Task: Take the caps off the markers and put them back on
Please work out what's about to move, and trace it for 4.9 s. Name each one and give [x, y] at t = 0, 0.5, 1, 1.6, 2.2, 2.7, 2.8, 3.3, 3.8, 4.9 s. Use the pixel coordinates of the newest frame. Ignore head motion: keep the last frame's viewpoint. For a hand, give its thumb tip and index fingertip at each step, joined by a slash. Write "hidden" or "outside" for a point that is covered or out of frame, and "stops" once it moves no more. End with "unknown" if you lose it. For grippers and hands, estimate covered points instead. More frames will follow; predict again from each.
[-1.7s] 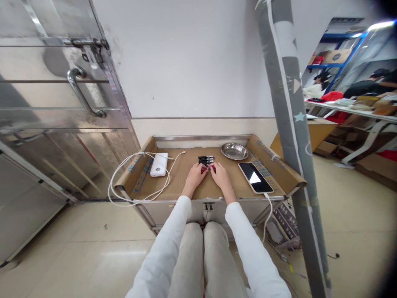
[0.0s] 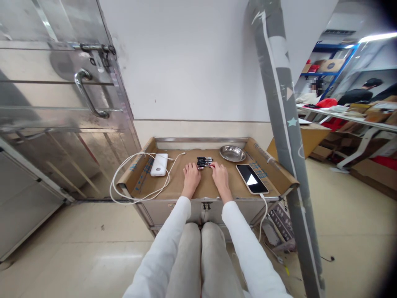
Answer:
red marker: [206, 167] [205, 167] [189, 165] stops
left hand: [196, 171]/[196, 169] [199, 169]/[202, 167] [189, 167]/[191, 165] [193, 167]/[195, 166] [203, 170]/[205, 169] [203, 170]/[206, 169] [203, 170]/[207, 169] [203, 170]/[205, 170] [202, 170]/[207, 165] [204, 169]/[204, 168]

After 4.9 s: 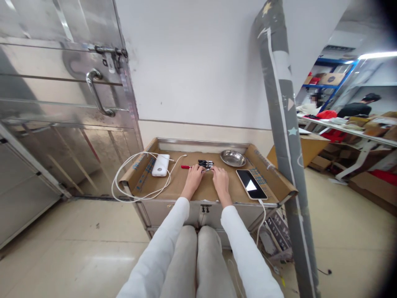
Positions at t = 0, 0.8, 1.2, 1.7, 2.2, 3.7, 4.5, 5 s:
black marker: [207, 170] [192, 168] [189, 169] stops
left hand: [205, 172]/[204, 171] [191, 170]/[191, 169] [192, 172]/[194, 169] [202, 172]/[203, 171] [205, 171]/[204, 170] [206, 173]/[209, 166] [206, 169]/[205, 168] [206, 170]/[206, 168]

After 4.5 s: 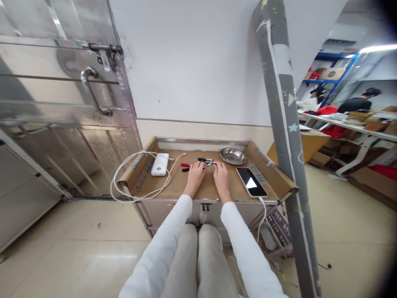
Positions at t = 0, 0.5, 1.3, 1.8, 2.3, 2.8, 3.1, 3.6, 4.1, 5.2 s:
black marker: [207, 165] [206, 166] [190, 170] [187, 170] stops
left hand: [206, 168]/[205, 166] [206, 168]/[205, 166] [192, 172]/[193, 169] [193, 172]/[193, 169] [196, 171]/[195, 169] [197, 171]/[197, 170] [199, 171]/[199, 170] [200, 171]/[200, 170] stops
right hand: [217, 166]/[212, 163] [215, 166]/[212, 163] [213, 169]/[211, 160] [212, 170]/[210, 161] [207, 170]/[204, 164] [206, 170]/[204, 163] [206, 169]/[204, 163] [211, 169]/[209, 166] [209, 171]/[208, 170] [211, 170]/[211, 169]

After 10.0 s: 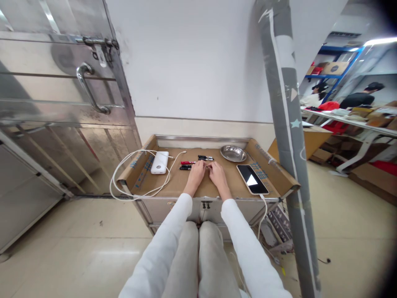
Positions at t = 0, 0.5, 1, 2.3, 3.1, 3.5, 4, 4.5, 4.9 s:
left hand: [204, 166]/[206, 166] [204, 166]/[205, 166] [204, 166]/[204, 166] [211, 166]/[212, 160] [209, 166]/[208, 162] [210, 169]/[209, 169] [205, 167]/[205, 166] stops

